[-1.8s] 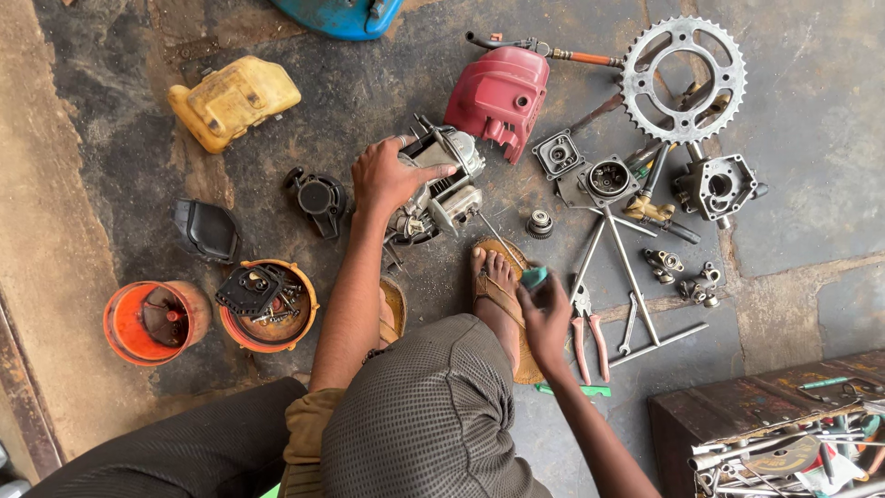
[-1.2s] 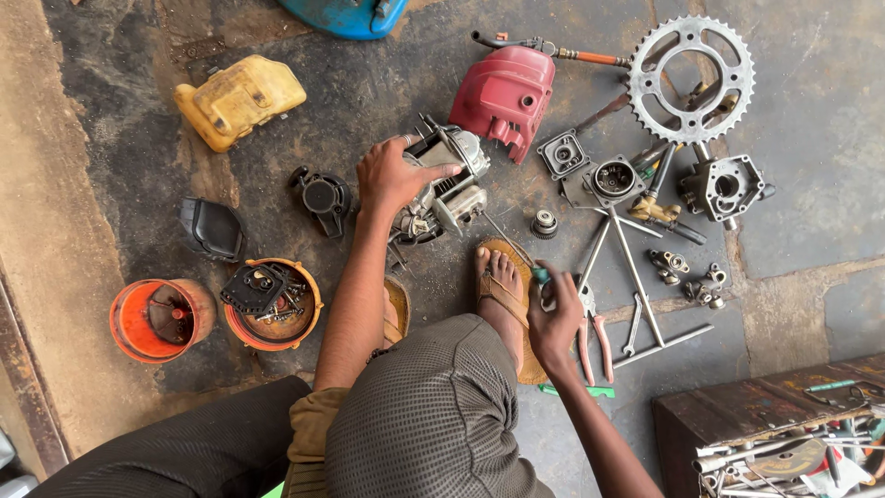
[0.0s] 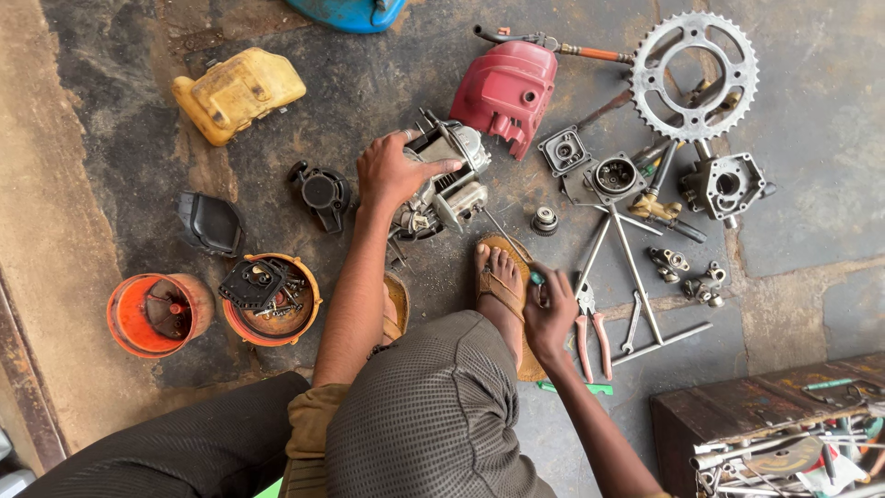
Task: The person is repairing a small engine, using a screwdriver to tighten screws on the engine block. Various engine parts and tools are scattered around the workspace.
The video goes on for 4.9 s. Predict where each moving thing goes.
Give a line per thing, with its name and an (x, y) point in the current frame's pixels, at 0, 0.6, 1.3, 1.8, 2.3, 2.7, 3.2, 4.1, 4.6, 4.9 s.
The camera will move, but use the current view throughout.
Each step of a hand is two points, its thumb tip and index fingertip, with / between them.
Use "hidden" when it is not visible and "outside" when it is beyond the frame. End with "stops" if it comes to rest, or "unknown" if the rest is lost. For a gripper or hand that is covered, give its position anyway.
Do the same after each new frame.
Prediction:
left hand: (459, 171)/(415, 138) (461, 168)/(416, 135) (458, 169)/(415, 139) (458, 170)/(415, 138) (460, 168)/(416, 137) (460, 170)/(417, 138) (460, 167)/(416, 136) (461, 183)/(438, 132) (473, 219)/(451, 141) (470, 213)/(448, 137)
right hand: (525, 282)/(536, 268) (539, 282)/(552, 261) (561, 280)/(536, 291) (558, 279)/(550, 288) (539, 281)/(548, 276) (532, 281)/(536, 279) (541, 279)/(526, 292) (531, 275)/(536, 263) (536, 271)/(535, 264) (550, 270)/(542, 262)

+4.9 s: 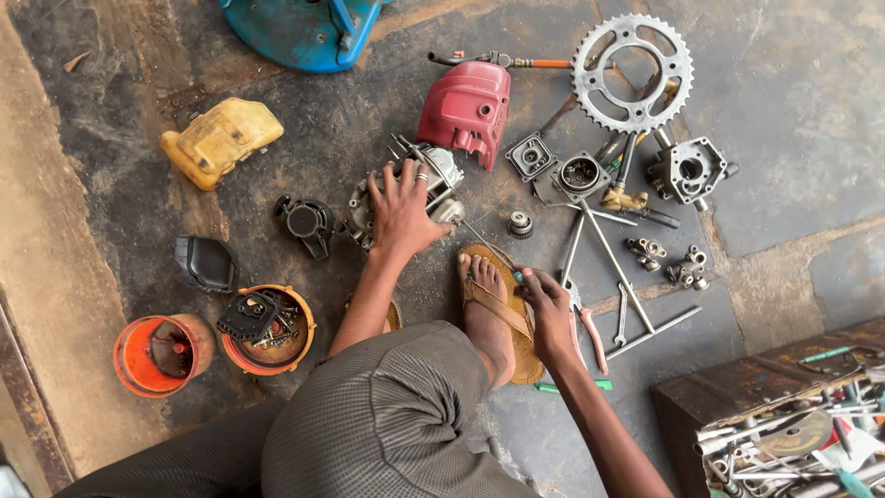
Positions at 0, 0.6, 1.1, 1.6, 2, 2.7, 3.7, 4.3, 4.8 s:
small silver engine block: (407, 194) (404, 191) (405, 190) (403, 194) (402, 195) (417, 181) (433, 166) (432, 169) (419, 172)
teal-handled screwdriver: (499, 256) (499, 253) (501, 251) (497, 253) (489, 259) (505, 236) (514, 232) (517, 230) (505, 234)
left hand: (448, 231)/(420, 162) (445, 224)/(415, 158) (444, 226)/(413, 158) (441, 229)/(409, 162) (440, 228)/(407, 161) (454, 210)/(425, 146) (463, 201)/(432, 138) (466, 203)/(436, 143) (456, 203)/(423, 140)
right hand: (527, 276)/(520, 269) (508, 284)/(518, 264) (532, 276)/(522, 259) (519, 284)/(520, 267) (510, 288)/(518, 269) (519, 261)/(518, 253) (516, 252)/(531, 230) (524, 261)/(523, 248) (512, 257)/(528, 236)

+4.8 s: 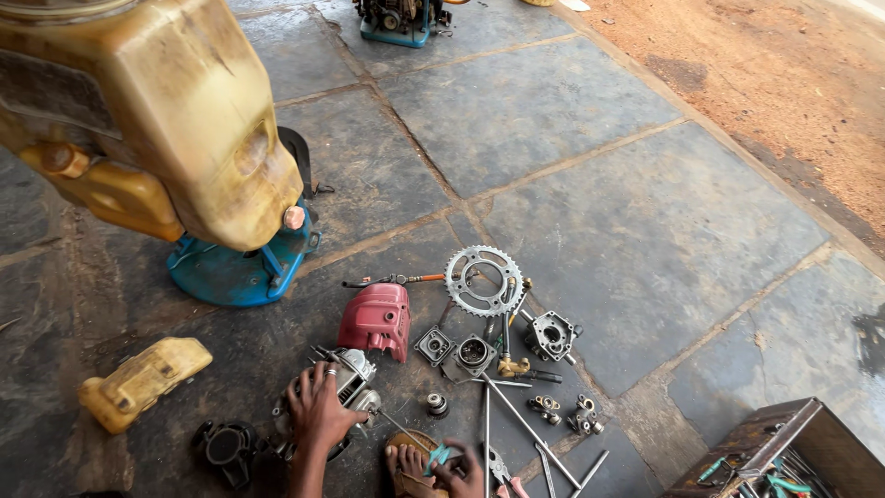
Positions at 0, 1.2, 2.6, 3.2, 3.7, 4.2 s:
teal-handled screwdriver: (416, 440) (416, 447) (489, 469) stops
grey metal muffler: (365, 403) (365, 403) (355, 412) (383, 430) (511, 458) (538, 495)
left hand: (367, 420)/(329, 369) (362, 424)/(327, 368) (356, 426)/(321, 369) (362, 388)/(322, 371) (355, 396)/(328, 375) (347, 395)/(328, 375)
right hand: (430, 462)/(441, 437) (427, 464)/(423, 467) (342, 455)/(369, 382) (371, 461)/(396, 401) outside/(524, 425) outside/(551, 455)

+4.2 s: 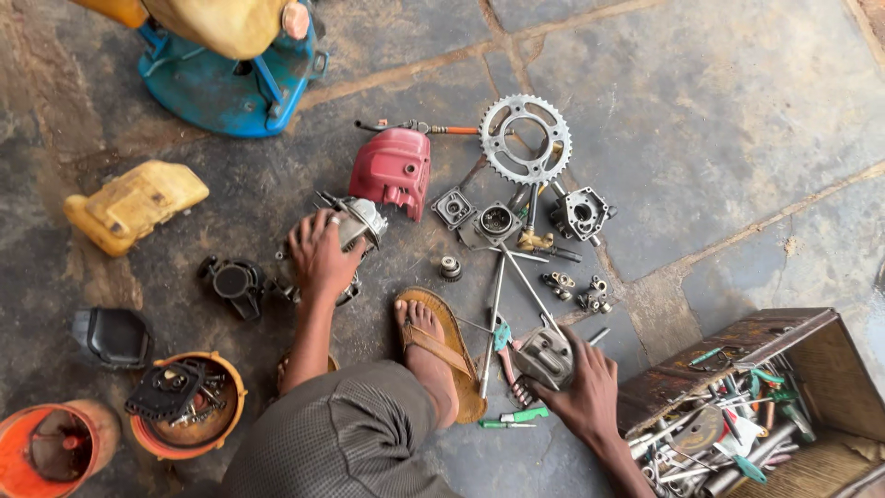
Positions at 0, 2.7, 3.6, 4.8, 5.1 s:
small silver engine block: (332, 249) (370, 210) (356, 238) (353, 246) (344, 244)
grey metal muffler: (545, 357) (636, 330) (680, 372) hidden hidden
left hand: (362, 241)/(343, 218) (378, 205)/(347, 171) (376, 232)/(333, 206) (371, 242)/(329, 231) (373, 244)/(310, 233)
right hand: (533, 383)/(563, 325) (601, 327)/(642, 314) (563, 402)/(614, 346) (623, 388)/(678, 319) (633, 364)/(688, 314)

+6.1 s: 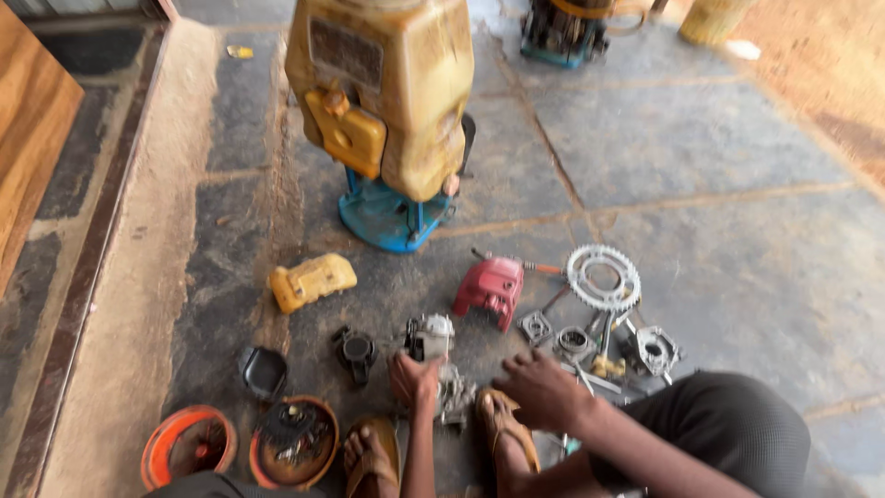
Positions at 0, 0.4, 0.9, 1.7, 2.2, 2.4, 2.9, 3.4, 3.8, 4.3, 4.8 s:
teal-handled screwdriver: (564, 443) (564, 443) (564, 443) (564, 443) (564, 443) (564, 443) (564, 443) (564, 443) (534, 413) (536, 341) (467, 333)
left hand: (444, 357)/(406, 359) (434, 355)/(413, 361) (431, 342)/(416, 345) (420, 368)/(399, 381) (424, 354)/(411, 376) (422, 359)/(402, 384) (423, 373)/(398, 377) (426, 369)/(405, 351) (420, 368)/(410, 351) (464, 367)/(417, 345) (457, 365)/(417, 348)
right hand: (509, 421)/(489, 386) (498, 417)/(479, 385) (432, 394)/(446, 347) (429, 375)/(438, 346) (437, 367)/(455, 339) (448, 357)/(467, 337) (459, 392)/(475, 379) (459, 416)/(475, 400) (541, 415)/(542, 406) (529, 369)/(539, 361) (471, 345)/(468, 325)

